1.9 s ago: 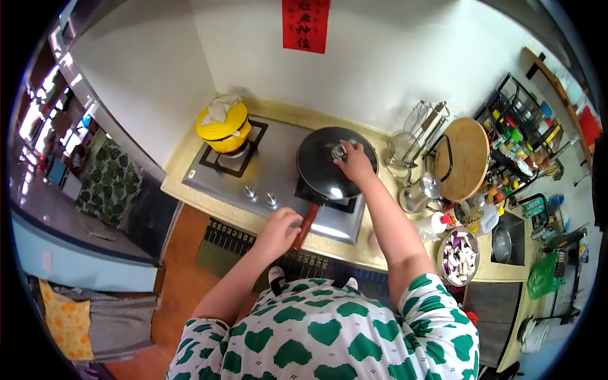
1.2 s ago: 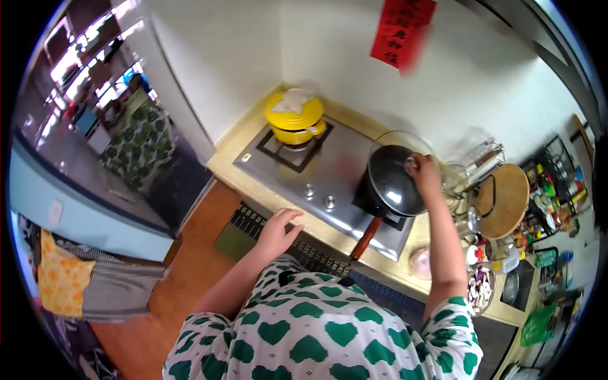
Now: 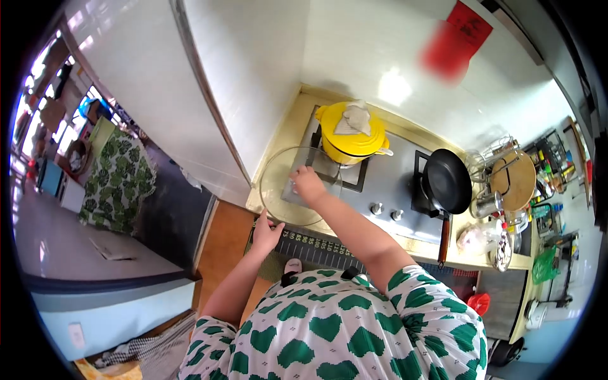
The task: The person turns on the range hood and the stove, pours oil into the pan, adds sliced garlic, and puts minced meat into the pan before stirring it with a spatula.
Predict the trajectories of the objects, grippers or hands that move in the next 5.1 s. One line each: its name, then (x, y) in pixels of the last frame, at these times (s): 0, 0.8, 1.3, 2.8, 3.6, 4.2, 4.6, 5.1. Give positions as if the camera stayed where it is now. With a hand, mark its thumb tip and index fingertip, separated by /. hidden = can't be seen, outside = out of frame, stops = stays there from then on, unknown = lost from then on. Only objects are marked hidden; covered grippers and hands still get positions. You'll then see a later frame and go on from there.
glass pan lid: (300, 185) (327, 196) stops
left hand: (280, 225)/(265, 207) (460, 211)/(479, 204) unknown

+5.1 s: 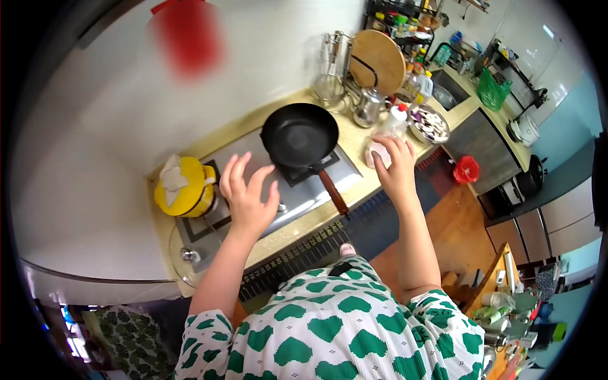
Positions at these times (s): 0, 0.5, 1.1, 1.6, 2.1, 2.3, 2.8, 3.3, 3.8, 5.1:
clear outer plastic bag: (378, 153) (378, 153) (388, 148) (389, 145) (391, 145) (396, 140) (392, 143) (401, 137) (402, 135) (408, 136)
small bag of pale meat chunks: hidden hidden hidden hidden hidden hidden (386, 150) (386, 150) (386, 150) (400, 119)
left hand: (272, 186)/(270, 171) (382, 170)/(376, 162) (396, 139)/(377, 140) (395, 155)/(396, 150) (392, 160)/(391, 156) (409, 140)/(404, 134) (385, 166)/(373, 149) (399, 160)/(392, 147) (396, 158)/(392, 156) (389, 167)/(388, 162)
right hand: (376, 154)/(377, 140) (409, 139)/(408, 131) (417, 151)/(416, 149) (410, 137)/(410, 135) (410, 144)/(401, 126) (406, 144)/(401, 135) (408, 128)/(407, 127) (416, 152)/(415, 151) (412, 131)/(409, 129) (403, 108)/(396, 107)

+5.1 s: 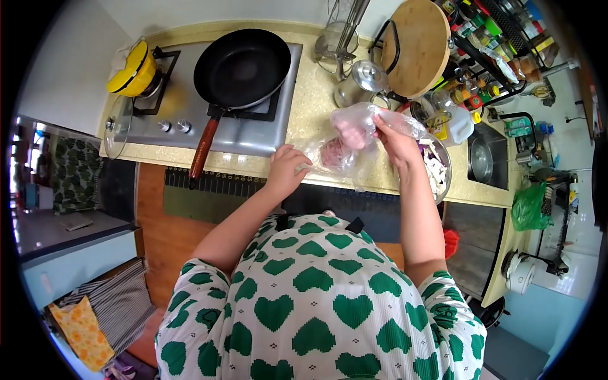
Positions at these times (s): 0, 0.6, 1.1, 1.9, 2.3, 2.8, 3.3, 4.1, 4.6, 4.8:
clear outer plastic bag: (330, 158) (350, 159) (369, 160) (369, 160) (336, 156) (339, 160) (414, 210) (491, 348) (487, 358) (479, 370)
small bag of pale meat chunks: (356, 128) (399, 140) (404, 157) (365, 160) (332, 158) hidden hidden hidden hidden hidden
small bag of minced meat: (333, 154) (340, 152) (345, 154) (303, 133) (301, 130) (324, 119) (324, 119) hidden hidden hidden
left hand: (307, 172)/(308, 166) (336, 170)/(338, 155) (342, 150)/(349, 147) (310, 105)/(319, 101) (296, 104)/(299, 100) (312, 131)/(311, 103) (359, 189)/(357, 192) (476, 335)/(496, 327) (483, 350)/(481, 355) (474, 362)/(473, 366)
right hand: (374, 116)/(371, 110) (421, 132)/(419, 124) (423, 155)/(424, 149) (387, 146)/(382, 139) (347, 163)/(347, 147) (364, 162)/(361, 160) (415, 201)/(412, 195) (481, 333)/(485, 331) (473, 361)/(478, 359) (470, 368)/(475, 370)

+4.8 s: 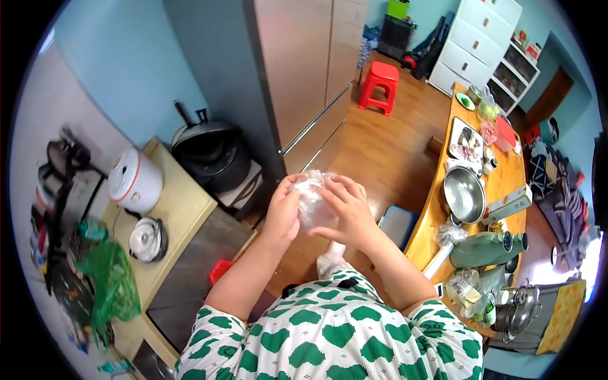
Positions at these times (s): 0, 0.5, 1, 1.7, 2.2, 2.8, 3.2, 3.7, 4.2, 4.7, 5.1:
clear outer plastic bag: (314, 201) (362, 87) (353, 53) (364, 39) (362, 62) (362, 67) (352, 90) (347, 108) hidden hidden hidden
steel freezer drawer: (315, 135) (315, 135) (315, 135) (315, 135) (322, 124) (324, 122) (351, 132) (357, 134) (333, 116) (326, 115) hidden
left hand: (301, 194)/(306, 176) (358, 95)/(352, 89) (344, 57)/(342, 55) (349, 57)/(343, 57) (335, 116)/(323, 110) (334, 118)/(326, 112) (357, 136)/(348, 128) (363, 141)/(354, 130) (337, 123)/(327, 114) (327, 133)/(321, 130) (334, 220)/(330, 221)
right hand: (327, 209)/(317, 189) (365, 103)/(364, 91) (351, 58)/(351, 62) (357, 50)/(349, 46) (354, 70)/(353, 71) (355, 70)/(355, 71) (345, 97)/(342, 95) (337, 113)/(334, 114) (349, 101)/(347, 104) (334, 127)/(332, 131) (285, 186)/(286, 191)

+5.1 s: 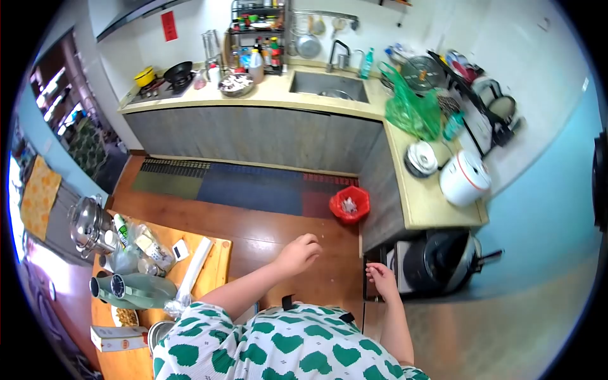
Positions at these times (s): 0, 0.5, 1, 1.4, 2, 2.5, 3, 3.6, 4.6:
black frying pan with wooden handle: (178, 72) (178, 72) (178, 72) (178, 72) (178, 72) (178, 72) (179, 72) (177, 49) (174, 50)
left hand: (316, 256)/(319, 252) (272, 162)/(268, 165) (216, 114)/(214, 113) (190, 90)/(189, 89) (158, 79)/(157, 78) (153, 85)/(153, 83) (156, 91)/(156, 91) (162, 96)/(158, 96) (161, 94)/(158, 95)
right hand: (371, 268)/(367, 266) (316, 159)/(314, 160) (256, 113)/(255, 116) (205, 84)/(205, 82) (192, 74)/(193, 73) (195, 76)/(195, 75) (157, 82)/(159, 85) (157, 62)/(160, 61) (155, 61)/(159, 62)

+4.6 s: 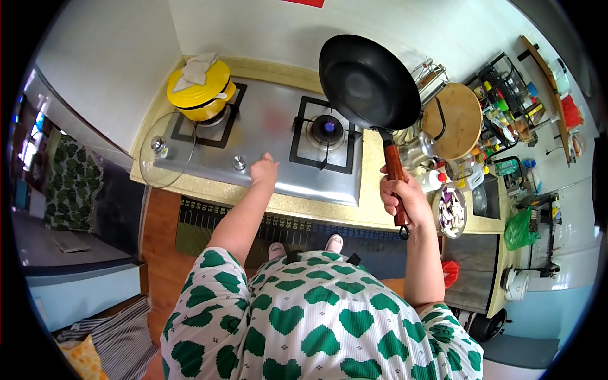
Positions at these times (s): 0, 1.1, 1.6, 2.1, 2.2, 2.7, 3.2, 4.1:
black frying pan with wooden handle: (370, 83) (348, 101) (335, 116) stops
small bag of minced meat: (394, 190) (394, 190) (394, 190) (394, 190) (392, 189) (391, 191) (394, 196) (389, 205)
left hand: (278, 163)/(264, 162) (283, 188)/(278, 180) (295, 194)/(292, 186) (360, 206)/(361, 196) (374, 213)/(375, 202) (411, 207)/(412, 187) (410, 195)/(409, 190) (399, 201)/(400, 192)
right hand: (389, 183)/(383, 170) (360, 177)/(357, 169) (336, 189)/(335, 180) (385, 191)/(389, 180) (407, 192)/(413, 183) (419, 198)/(416, 195) (431, 191)/(427, 187) (423, 200)/(422, 199)

